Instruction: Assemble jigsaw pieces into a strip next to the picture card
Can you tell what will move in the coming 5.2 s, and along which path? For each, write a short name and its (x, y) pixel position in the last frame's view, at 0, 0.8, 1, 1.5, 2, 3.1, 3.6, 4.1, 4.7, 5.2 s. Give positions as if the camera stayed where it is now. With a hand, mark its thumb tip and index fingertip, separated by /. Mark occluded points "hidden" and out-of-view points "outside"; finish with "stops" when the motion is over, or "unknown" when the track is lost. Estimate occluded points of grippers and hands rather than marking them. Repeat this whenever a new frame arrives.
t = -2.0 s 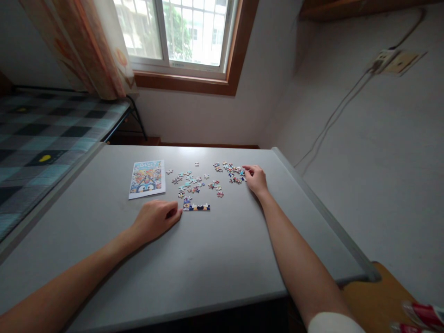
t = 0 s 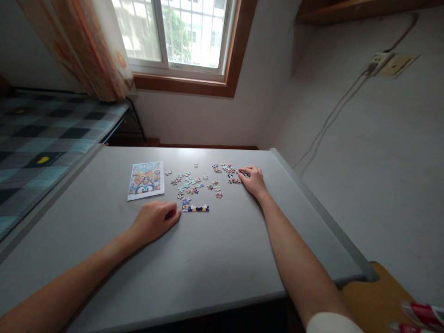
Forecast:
right hand: (240, 173)/(238, 171) (232, 174)/(230, 167) (234, 172)/(232, 166) (237, 173)/(234, 167) (228, 175)/(227, 167) (227, 172)/(228, 168) (219, 176)/(219, 170) (216, 174)/(217, 166) (220, 171)/(218, 166) (239, 177)/(244, 168)

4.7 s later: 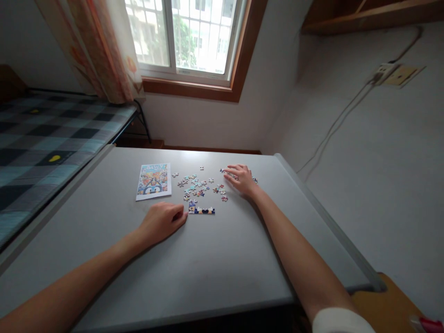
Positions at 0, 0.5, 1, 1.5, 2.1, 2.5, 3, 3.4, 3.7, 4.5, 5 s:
right hand: (225, 174)/(224, 169) (243, 181)/(249, 173) (236, 182)/(238, 172) (236, 179)/(236, 172) (229, 184)/(226, 186) (227, 186)/(225, 189) (227, 188)/(226, 187) (226, 188)/(224, 186) (226, 188)/(224, 186) stops

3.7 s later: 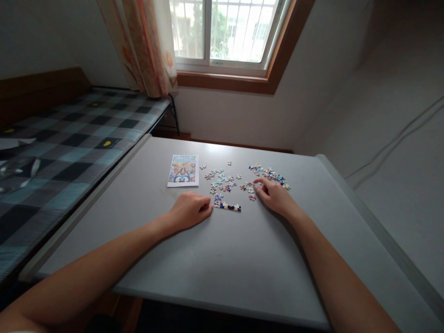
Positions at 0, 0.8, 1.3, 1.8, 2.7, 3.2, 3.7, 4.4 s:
pink jigsaw piece: (252, 198) (252, 198) (252, 198) (253, 200) (253, 201) (252, 201) (245, 198) (243, 201)
left hand: (212, 206)/(203, 212) (213, 207)/(201, 212) (213, 206)/(202, 212) (213, 206)/(202, 212) (216, 211)/(221, 206) stops
right hand: (256, 187)/(253, 185) (257, 187)/(253, 185) (258, 186)/(255, 188) (252, 202)/(253, 203) (253, 201)/(256, 203) (252, 203)/(256, 202) (247, 200)/(248, 200) (245, 203)/(245, 203)

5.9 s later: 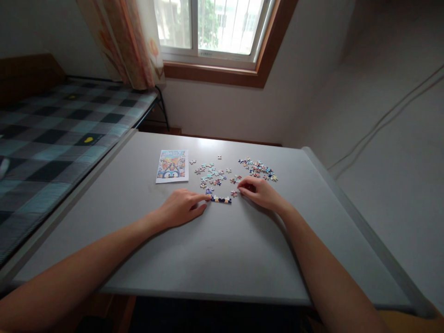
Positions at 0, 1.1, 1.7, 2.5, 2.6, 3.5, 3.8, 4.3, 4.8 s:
pink jigsaw piece: (234, 193) (234, 194) (233, 194) (233, 192) (233, 192) (245, 189) stops
right hand: (240, 189)/(239, 191) (238, 192)/(238, 193) (236, 194)/(236, 194) (237, 192)/(236, 193) (237, 192)/(236, 193) (247, 190)/(249, 191) stops

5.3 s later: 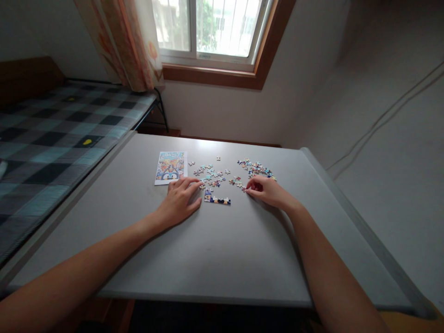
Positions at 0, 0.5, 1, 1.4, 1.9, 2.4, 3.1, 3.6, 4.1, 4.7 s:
left hand: (200, 198)/(204, 185) (202, 200)/(206, 186) (202, 200)/(206, 187) (202, 200)/(206, 187) (202, 200)/(206, 187) (202, 200)/(206, 187) (202, 200)/(206, 187) (201, 199)/(206, 185) (205, 208)/(212, 203) (205, 208)/(211, 204)

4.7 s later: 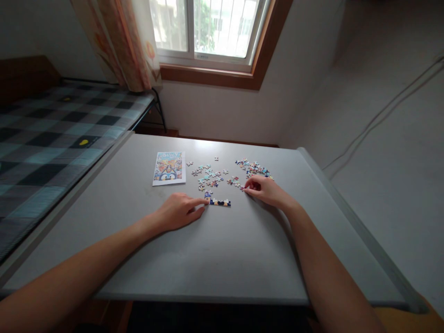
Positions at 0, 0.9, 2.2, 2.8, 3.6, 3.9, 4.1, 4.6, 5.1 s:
pale multicoloured jigsaw piece: (216, 158) (216, 158) (216, 158) (216, 159) (213, 158) (224, 170) (231, 187) (228, 191) (228, 191)
right hand: (245, 190)/(246, 191) (247, 189)/(248, 190) (215, 160)/(220, 156) (216, 160)/(217, 158) (215, 160)/(213, 155) (225, 172)/(226, 170) (232, 186)/(231, 185) (241, 182)/(238, 183) (233, 193)/(230, 193)

